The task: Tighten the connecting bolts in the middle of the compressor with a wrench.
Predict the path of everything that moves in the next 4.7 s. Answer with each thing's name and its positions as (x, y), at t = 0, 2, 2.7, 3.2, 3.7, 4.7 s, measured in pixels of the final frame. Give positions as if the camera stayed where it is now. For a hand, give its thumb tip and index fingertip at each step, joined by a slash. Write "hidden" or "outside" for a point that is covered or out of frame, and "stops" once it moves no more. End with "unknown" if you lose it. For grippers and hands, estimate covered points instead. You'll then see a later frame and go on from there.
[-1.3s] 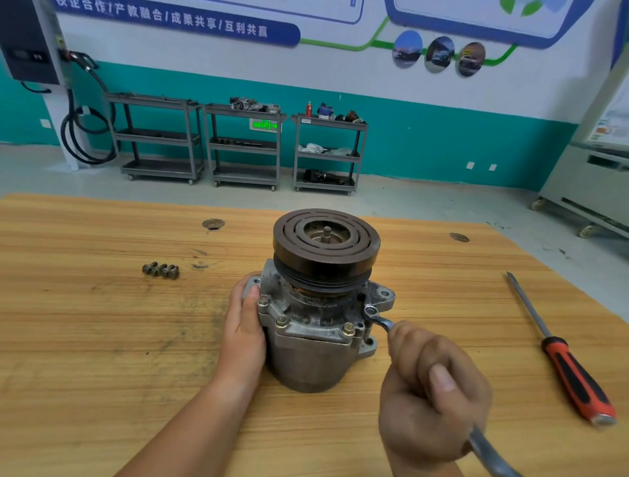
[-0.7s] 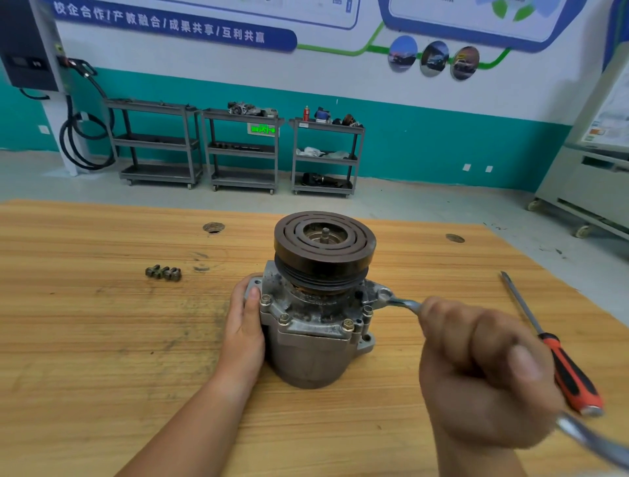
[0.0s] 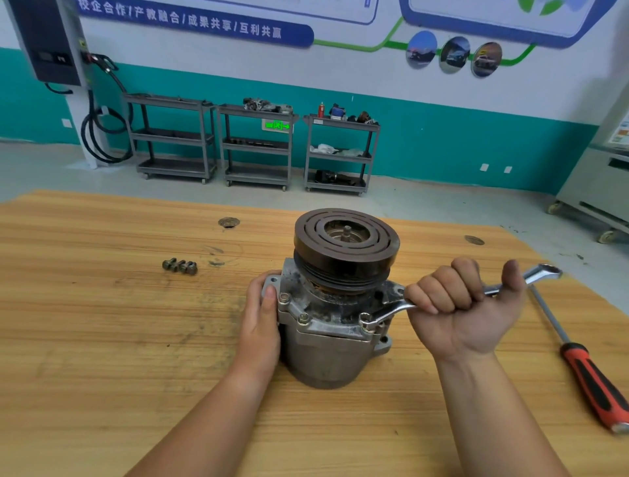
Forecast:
silver box-end wrench: (462, 296) (476, 311) (459, 400) (441, 402) (419, 404) (496, 356)
left hand: (276, 279)/(284, 273) (318, 335)/(287, 267) (315, 337)/(286, 269) unknown
right hand: (484, 251)/(464, 288) (519, 278)/(491, 319) (528, 367)/(455, 405) unknown

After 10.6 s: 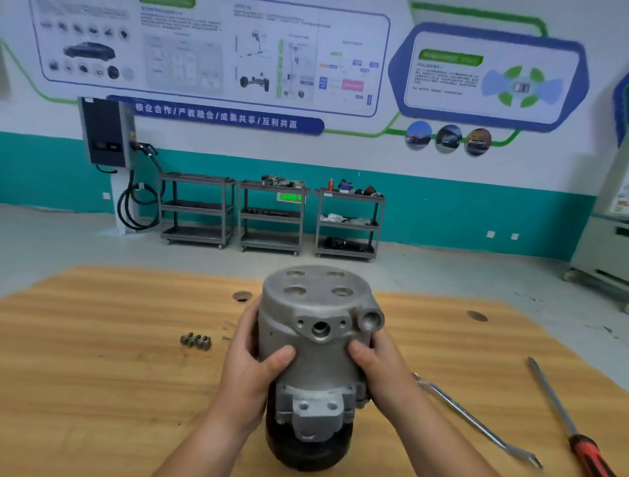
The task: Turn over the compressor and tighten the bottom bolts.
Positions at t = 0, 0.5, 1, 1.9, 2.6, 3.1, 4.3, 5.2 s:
gray metal compressor: (314, 364) (326, 365) (320, 365) (327, 365) stops
short metal bolt: (194, 340) (194, 340) (194, 340) (194, 340) (220, 310) (256, 271) (325, 318) (317, 303)
short metal bolt: (200, 341) (200, 341) (200, 341) (200, 341) (198, 341) (250, 334) (362, 318) (355, 313)
short metal bolt: (206, 342) (206, 342) (206, 342) (206, 342) (205, 342) hidden hidden (356, 289)
left hand: (301, 361)/(283, 297) (317, 355)/(288, 309) (308, 365)/(283, 311) (189, 354)/(201, 332) (197, 341)/(202, 332) (253, 277)/(252, 252) (326, 312)/(340, 312) (205, 347)/(210, 339)
right hand: (335, 354)/(340, 303) (345, 349)/(348, 314) (336, 358)/(352, 303) (175, 432)/(173, 427) (206, 339)/(208, 334) (260, 339)/(249, 324) (361, 313)/(355, 313) (342, 275)/(351, 284)

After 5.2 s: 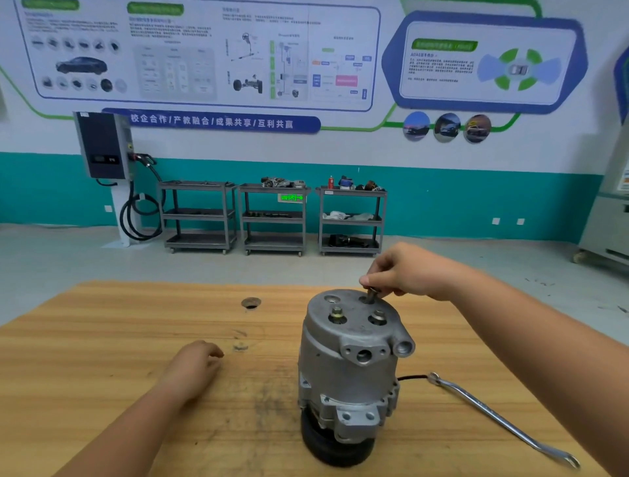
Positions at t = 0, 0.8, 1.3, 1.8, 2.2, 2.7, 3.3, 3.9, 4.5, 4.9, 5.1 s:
short metal bolt: hidden (219, 337) (331, 288) (334, 290) (332, 293) (325, 304) (326, 306) (327, 304) (334, 305) stops
short metal bolt: (377, 316) (377, 316) (377, 316) (377, 316) (377, 316) (377, 316) (377, 316) (377, 316) (374, 335) stops
short metal bolt: (371, 293) (370, 299) hidden hidden hidden hidden hidden hidden (370, 306) stops
left hand: (218, 360)/(222, 352) (216, 340)/(222, 333) (334, 282)/(345, 275) (336, 276)/(344, 278) (339, 282)/(349, 281) (335, 290)/(348, 287) (324, 299)/(337, 293) (324, 291)/(344, 302) (346, 325)/(348, 328) (358, 414)/(377, 373) outside/(578, 461)
right hand: (355, 279)/(366, 288) (350, 276)/(352, 291) (328, 289)/(325, 284) (332, 288)/(335, 290) (334, 292)/(335, 293) (327, 300)/(325, 290) (336, 301)/(329, 286) (349, 299)/(351, 300) (367, 323)/(377, 330) (475, 370)/(482, 360) (469, 411)/(478, 390)

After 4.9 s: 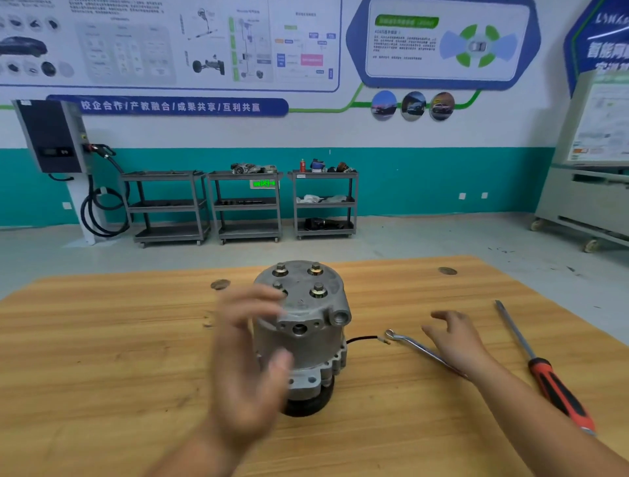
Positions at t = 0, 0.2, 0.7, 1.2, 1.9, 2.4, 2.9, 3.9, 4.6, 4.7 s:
silver box-end wrench: (437, 359) (436, 358) (452, 331) (392, 248) (393, 318) (354, 264) (374, 344) (372, 257) (304, 335) (296, 326)
gray metal compressor: (302, 337) (302, 337) (302, 337) (304, 335) (296, 334) (288, 324) (288, 324) (295, 332) stops
left hand: (292, 348)/(298, 308) (479, 413)/(489, 377) (478, 358)/(465, 317) (318, 279)/(279, 228) (311, 302)/(293, 244) (303, 255)/(333, 255) (347, 320)/(347, 329) (318, 305)/(310, 261) (316, 310)/(317, 266) (323, 308)/(317, 267)
right hand: (421, 321)/(429, 313) (419, 357)/(428, 340) (440, 317)/(427, 320) (359, 255)/(380, 265) (342, 289)/(356, 315) (380, 220)/(373, 222) (416, 298)/(368, 319) (342, 265)/(344, 283) (286, 310)/(279, 312) (281, 342)/(275, 332)

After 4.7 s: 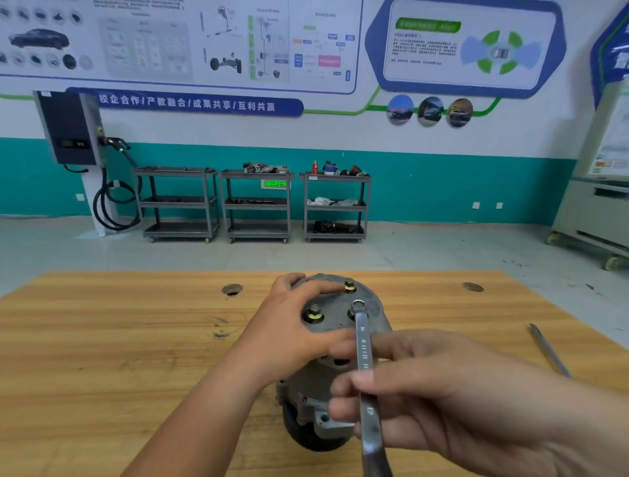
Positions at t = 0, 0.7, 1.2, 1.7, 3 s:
silver box-end wrench: (368, 393) (378, 379) (443, 275) (411, 259) (396, 267)
left hand: (359, 335)/(352, 287) (365, 341)/(355, 293) (355, 333)/(353, 297) (353, 333)/(354, 292) (352, 327)/(370, 303)
right hand: (330, 396)/(321, 381) (362, 388)/(348, 290) (413, 277)/(449, 296) (381, 271)/(409, 280) (369, 273)/(385, 265)

